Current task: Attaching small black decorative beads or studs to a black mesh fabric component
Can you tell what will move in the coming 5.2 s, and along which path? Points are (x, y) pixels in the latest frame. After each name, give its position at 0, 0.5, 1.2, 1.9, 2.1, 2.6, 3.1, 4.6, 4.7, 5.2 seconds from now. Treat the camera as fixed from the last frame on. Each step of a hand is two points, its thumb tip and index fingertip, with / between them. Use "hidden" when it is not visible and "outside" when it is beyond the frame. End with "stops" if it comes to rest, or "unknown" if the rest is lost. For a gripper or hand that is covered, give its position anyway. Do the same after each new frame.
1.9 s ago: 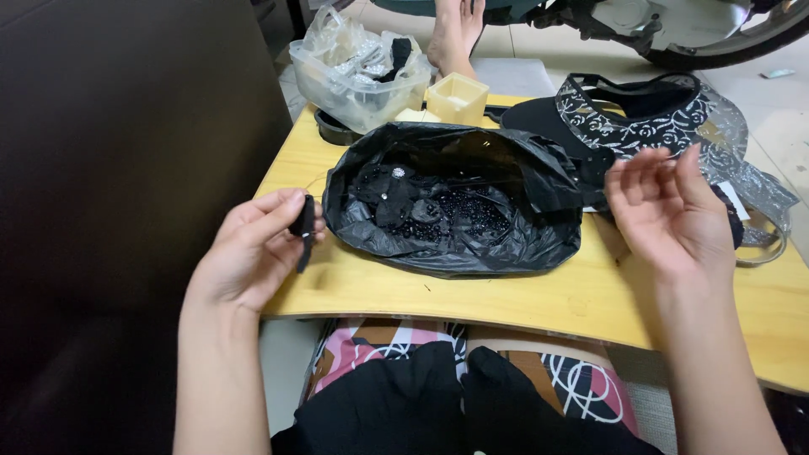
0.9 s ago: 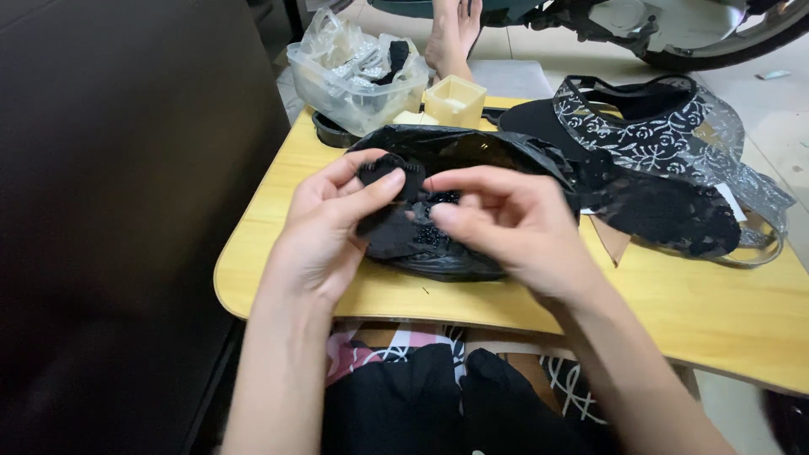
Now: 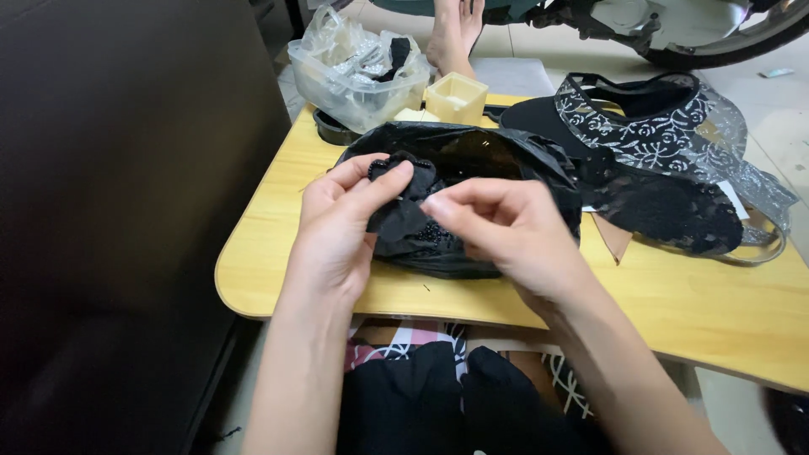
black beaded fabric butterfly applique: (402, 200) (328, 233) (328, 227) (389, 215) (366, 220) (367, 227) (373, 226) (399, 198) stops
left hand: (408, 167)/(395, 166) (340, 214)/(331, 207) (338, 201)/(331, 194) (412, 198)/(401, 190) (388, 211)/(376, 204) (390, 223)/(376, 219) (393, 225)/(384, 216) (436, 188)/(435, 194) (435, 187)/(432, 195) (430, 190)/(428, 205)
right hand: (430, 207)/(425, 217) (400, 156)/(407, 158) (344, 168)/(335, 186) (432, 182)/(427, 186) (397, 143)/(400, 142) (307, 129)/(315, 116) (336, 137)/(323, 123) (444, 199)/(442, 198) (447, 201)/(445, 201) (443, 207)/(441, 206)

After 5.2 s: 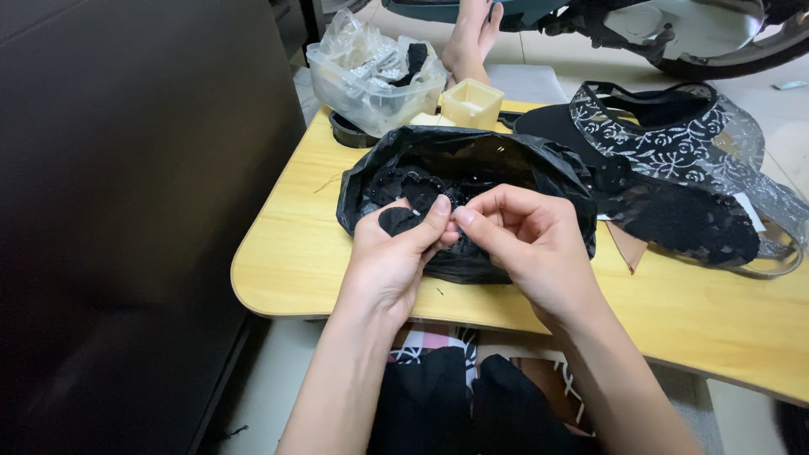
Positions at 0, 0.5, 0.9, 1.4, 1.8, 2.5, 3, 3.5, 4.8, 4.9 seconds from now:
black beaded fabric butterfly applique: (412, 209) (418, 211) (420, 211) (413, 206) (414, 210) (419, 208) (422, 209) (426, 217) stops
left hand: (445, 197)/(442, 211) (453, 195)/(452, 210) (459, 205)/(455, 208) (447, 199)/(443, 200) (448, 197)/(448, 201) (454, 197)/(449, 208) (456, 200)/(445, 215) (466, 207)/(458, 219) (460, 224)/(456, 209) (461, 230)/(456, 217)
right hand: (460, 215)/(458, 213) (462, 213)/(460, 214) (467, 209)/(465, 209) (463, 214)/(462, 215) (467, 214)/(464, 213) (475, 215)/(472, 219) (522, 177)/(496, 171) (487, 194)/(478, 198) (460, 218)/(453, 196) (459, 216)/(455, 209)

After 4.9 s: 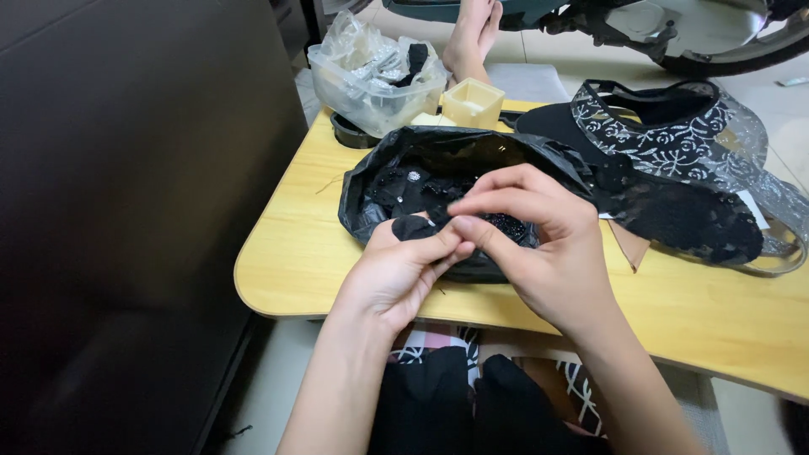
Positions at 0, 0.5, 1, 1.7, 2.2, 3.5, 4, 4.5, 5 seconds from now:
black beaded fabric butterfly applique: (425, 222) (330, 214) (271, 235) (301, 217) (383, 233) (411, 239) (408, 237) (428, 240) (454, 224)
thin sewing needle with thread: hidden hidden hidden hidden hidden hidden hidden (465, 190) (482, 195)
left hand: (462, 231)/(456, 218) (361, 225)/(360, 229) (309, 244)/(300, 254) (297, 192)/(311, 191) (404, 216)/(411, 216) (444, 215)/(458, 217) (442, 211)/(452, 216) (461, 209)/(457, 216) (476, 240)/(485, 221)
right hand: (460, 218)/(455, 210) (595, 161)/(588, 160) (652, 154)/(644, 161) (612, 165)/(604, 167) (569, 163)/(560, 156) (466, 198)/(456, 202) (463, 203)/(450, 195) (463, 210)/(466, 225) (489, 212)/(490, 230)

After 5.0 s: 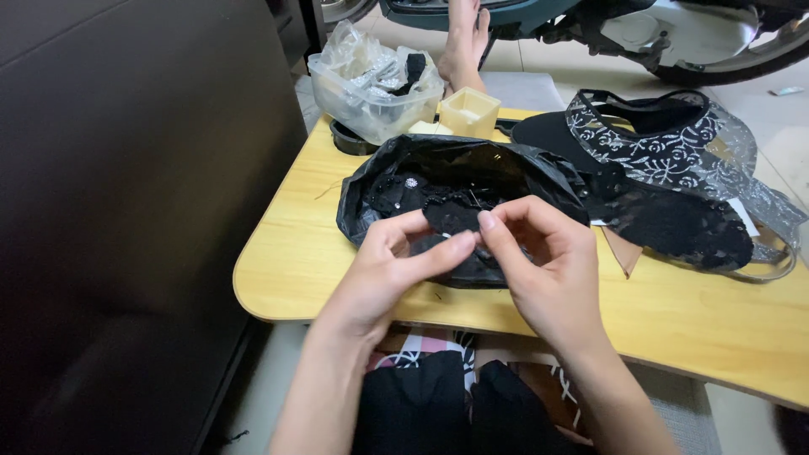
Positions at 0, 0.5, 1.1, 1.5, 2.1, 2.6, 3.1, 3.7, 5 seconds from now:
black beaded fabric butterfly applique: (449, 229) (456, 279) (449, 279) (369, 238) (431, 271) (442, 274) (436, 280) (451, 285) (461, 252)
thin sewing needle with thread: (477, 201) (486, 206) (498, 211) hidden hidden hidden hidden hidden hidden
left hand: (470, 244)/(479, 226) (466, 236)/(472, 244) (453, 239)/(450, 238) (362, 200)/(359, 197) (441, 221)/(443, 223) (440, 235)/(453, 239) (445, 233)/(448, 234) (456, 248)/(455, 236) (460, 210)/(460, 201)
right hand: (484, 217)/(484, 235) (473, 243)/(481, 260) (473, 256)/(480, 264) (596, 208)/(595, 224) (583, 172)/(582, 167) (445, 237)/(438, 242) (436, 255)/(441, 256) (462, 238)/(458, 235) (508, 218)/(502, 223)

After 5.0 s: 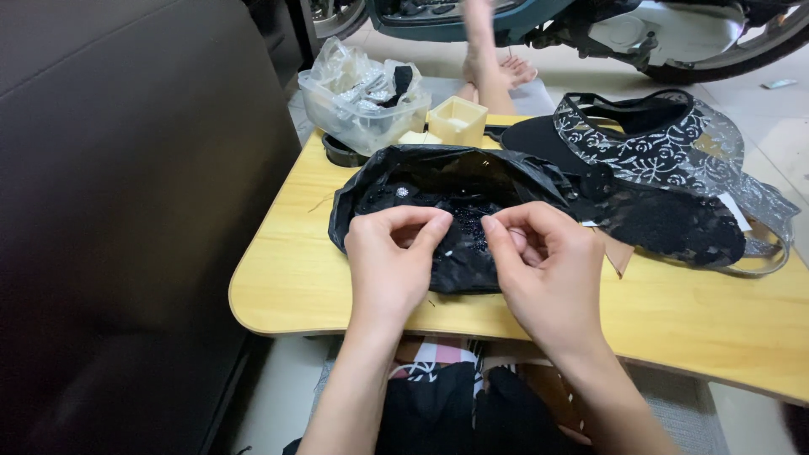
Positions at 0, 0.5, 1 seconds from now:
black beaded fabric butterfly applique: (450, 258) (437, 250) (468, 242)
left hand: (447, 216)/(447, 208) (444, 216)/(440, 208) (423, 203)/(446, 213)
right hand: (493, 222)/(487, 227) (444, 248)/(450, 242) (468, 236)/(470, 231)

